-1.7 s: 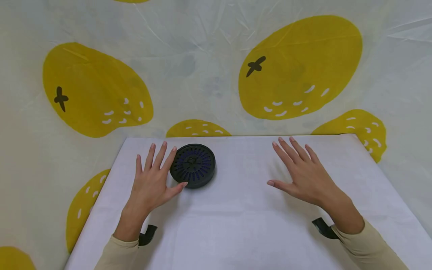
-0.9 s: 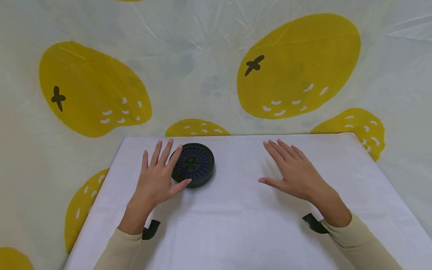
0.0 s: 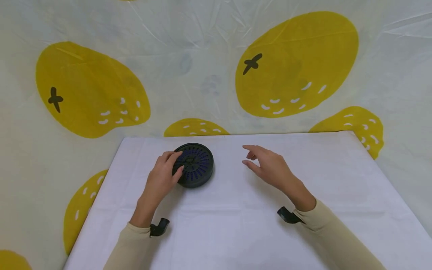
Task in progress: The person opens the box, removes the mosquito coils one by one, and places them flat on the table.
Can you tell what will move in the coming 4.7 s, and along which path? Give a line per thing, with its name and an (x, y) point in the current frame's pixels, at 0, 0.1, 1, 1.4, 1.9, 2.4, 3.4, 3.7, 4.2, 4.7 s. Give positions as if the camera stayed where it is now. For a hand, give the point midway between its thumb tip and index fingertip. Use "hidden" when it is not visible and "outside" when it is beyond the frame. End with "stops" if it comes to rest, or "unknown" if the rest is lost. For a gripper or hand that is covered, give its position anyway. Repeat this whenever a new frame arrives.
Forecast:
black slotted round lid: (192, 162) (192, 162) (192, 162) (192, 161) (193, 162) (192, 162) (169, 162) (163, 163) (152, 163) (146, 168)
left hand: (186, 160) (188, 160) (191, 157) (191, 160) (192, 160) (190, 158) (167, 158) (159, 159) (149, 160) (144, 164)
right hand: (249, 156) (246, 157) (226, 159) (222, 158) (219, 159) (216, 160) stops

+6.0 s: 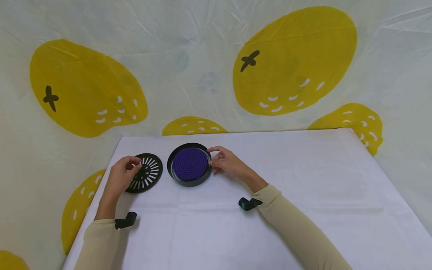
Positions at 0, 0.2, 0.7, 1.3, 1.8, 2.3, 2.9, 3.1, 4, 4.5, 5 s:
left hand: (143, 164) (148, 162) (164, 162) (172, 161) stops
right hand: (212, 158) (212, 158) (212, 158) (212, 157) (212, 157) (212, 157) (212, 157) (212, 158) (207, 148) (202, 148) (199, 147)

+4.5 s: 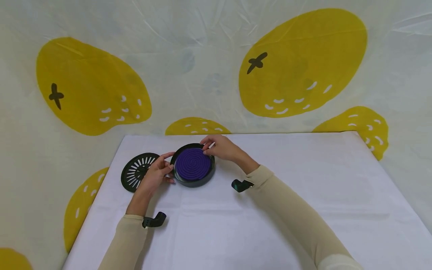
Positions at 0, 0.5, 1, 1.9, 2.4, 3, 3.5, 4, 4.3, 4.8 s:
purple mosquito coil: (193, 164) (193, 164) (193, 163) (193, 163) (193, 163) (193, 162) (194, 162) (195, 161) (196, 160) (203, 157)
right hand: (206, 149) (203, 148) (202, 151) (202, 150) (202, 150) (204, 156) (205, 157) (207, 157) (210, 155) (217, 151)

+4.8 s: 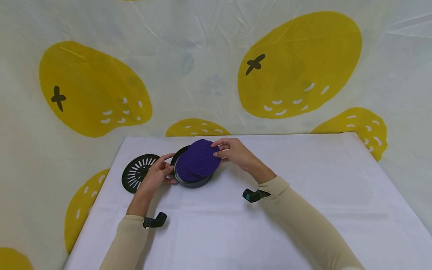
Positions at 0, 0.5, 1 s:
purple mosquito coil: (203, 157) (211, 154) (219, 150)
right hand: (216, 152) (224, 148) (232, 145)

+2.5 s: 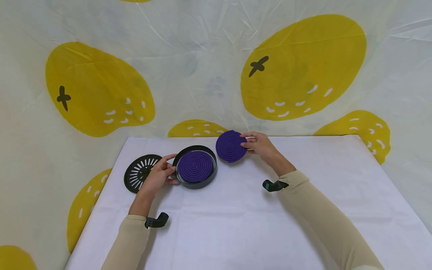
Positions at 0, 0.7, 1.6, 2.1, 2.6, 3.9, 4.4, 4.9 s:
right hand: (246, 141) (245, 145) (247, 146) (248, 145) (248, 142) (225, 146) (214, 151) (210, 155)

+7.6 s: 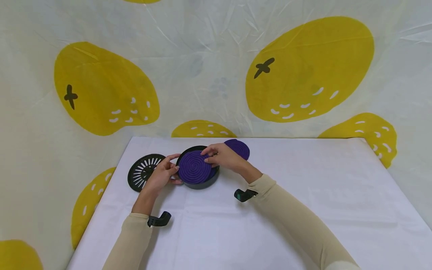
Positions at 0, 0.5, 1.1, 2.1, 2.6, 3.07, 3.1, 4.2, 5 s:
purple mosquito coil: (196, 166) (201, 162) (211, 157) (225, 155) (231, 154) (237, 154) (237, 154) (249, 150) (259, 149)
right hand: (207, 159) (214, 154) (225, 151) (240, 149) (246, 149) (253, 150) (253, 149) (266, 146) (276, 145)

